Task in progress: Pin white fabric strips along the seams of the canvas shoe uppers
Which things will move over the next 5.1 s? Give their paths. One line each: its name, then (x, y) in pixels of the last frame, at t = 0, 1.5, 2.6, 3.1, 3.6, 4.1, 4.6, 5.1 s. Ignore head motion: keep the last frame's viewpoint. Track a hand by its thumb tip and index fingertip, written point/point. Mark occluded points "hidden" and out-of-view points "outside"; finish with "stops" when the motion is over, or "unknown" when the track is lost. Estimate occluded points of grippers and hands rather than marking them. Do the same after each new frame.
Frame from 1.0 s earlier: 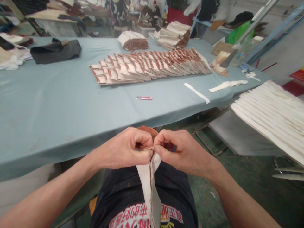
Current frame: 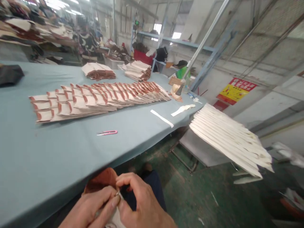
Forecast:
cream canvas shoe upper with brown lining: (108, 199) hidden outside outside outside outside outside outside
single white fabric strip: (162, 118) (127, 145) (96, 223) (104, 217) (106, 212) (101, 215) outside outside
right hand: (120, 206)/(115, 189) (128, 145)/(129, 149) (97, 226)/(100, 225) (115, 212)/(126, 219) (138, 198)/(142, 201) (146, 185)/(150, 184) outside outside

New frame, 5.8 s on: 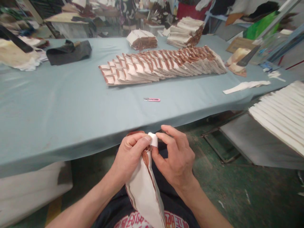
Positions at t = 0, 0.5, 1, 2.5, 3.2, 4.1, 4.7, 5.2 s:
cream canvas shoe upper with brown lining: (143, 184) (143, 185) (141, 186) (152, 158) (154, 164) (156, 162) (155, 163) (157, 182)
single white fabric strip: (153, 140) (152, 142) (146, 150) (162, 146) (164, 149) (166, 151) (163, 167) (166, 179)
left hand: (152, 138)/(150, 149) (149, 136)/(150, 138) (141, 148)/(132, 165) (157, 143)/(159, 157) (156, 147)/(158, 158) (158, 152)/(158, 158) (152, 155)/(152, 163) (151, 159)/(152, 168)
right hand: (157, 141)/(156, 136) (157, 140)/(153, 143) (150, 148)/(149, 153) (164, 145)/(164, 153) (164, 147)/(165, 154) (161, 147)/(164, 154) (156, 151)/(160, 154) (154, 151)/(161, 156)

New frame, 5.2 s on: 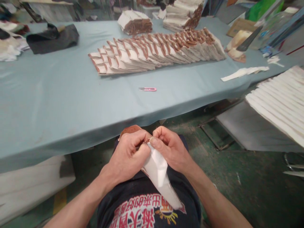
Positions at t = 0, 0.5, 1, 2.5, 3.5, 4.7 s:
cream canvas shoe upper with brown lining: (152, 168) (152, 175) (152, 186) (143, 179) (140, 177) (147, 149)
single white fabric strip: (161, 165) (164, 176) (168, 187) (156, 188) (155, 184) (164, 155)
left hand: (146, 147)/(147, 154) (153, 152)/(155, 162) (151, 155)/(155, 162) (152, 152)/(142, 168) (159, 157)/(137, 158) (144, 124)/(134, 139)
right hand: (148, 138)/(156, 143) (176, 128)/(170, 132) (160, 157)/(177, 161) (162, 156)/(162, 166) (160, 149)/(159, 156) (168, 153)/(161, 146)

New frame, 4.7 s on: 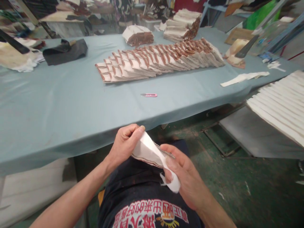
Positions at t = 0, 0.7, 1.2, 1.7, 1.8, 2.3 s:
cream canvas shoe upper with brown lining: (146, 152) (143, 158) (138, 153) (101, 193) (59, 212) (33, 227)
single white fabric strip: (162, 158) (157, 163) (156, 187) (109, 187) (67, 193) (43, 211)
left hand: (144, 128)/(135, 142) (144, 140)/(125, 150) (151, 170)/(133, 179) (101, 178)/(80, 206) (20, 197)/outside outside
right hand: (166, 156)/(160, 149) (195, 170)/(192, 172) (156, 140)/(146, 140) unknown

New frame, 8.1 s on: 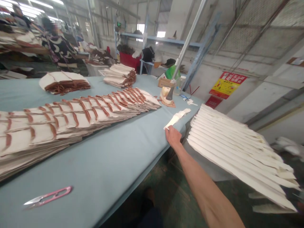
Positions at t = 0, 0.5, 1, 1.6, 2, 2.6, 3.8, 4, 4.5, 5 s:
bunch of white fabric strips: (178, 117) (164, 128) (115, 171) (82, 220) (86, 221) outside outside outside outside hidden
right hand: (165, 131)/(168, 129) (144, 146)/(148, 142) (82, 202)/(91, 195) outside outside outside unknown

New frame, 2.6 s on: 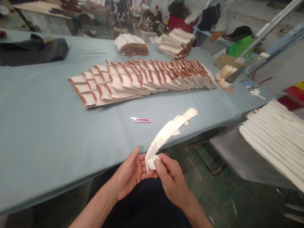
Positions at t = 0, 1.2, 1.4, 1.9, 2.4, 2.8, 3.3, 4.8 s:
bunch of white fabric strips: (167, 132) (212, 162) (211, 164) (194, 168) (195, 219) hidden hidden hidden
left hand: (143, 145)/(155, 162) (173, 158)/(167, 165) (172, 162)/(165, 169) (161, 185)/(158, 196) (149, 197)/(143, 216) (152, 224)/(151, 202) (142, 226)/(150, 214) outside
right hand: (154, 160)/(153, 173) (157, 220)/(158, 227) (192, 168)/(181, 172) (175, 153)/(167, 161) (183, 175)/(170, 187) (167, 202)/(156, 213) (154, 216)/outside (151, 206)/(151, 223)

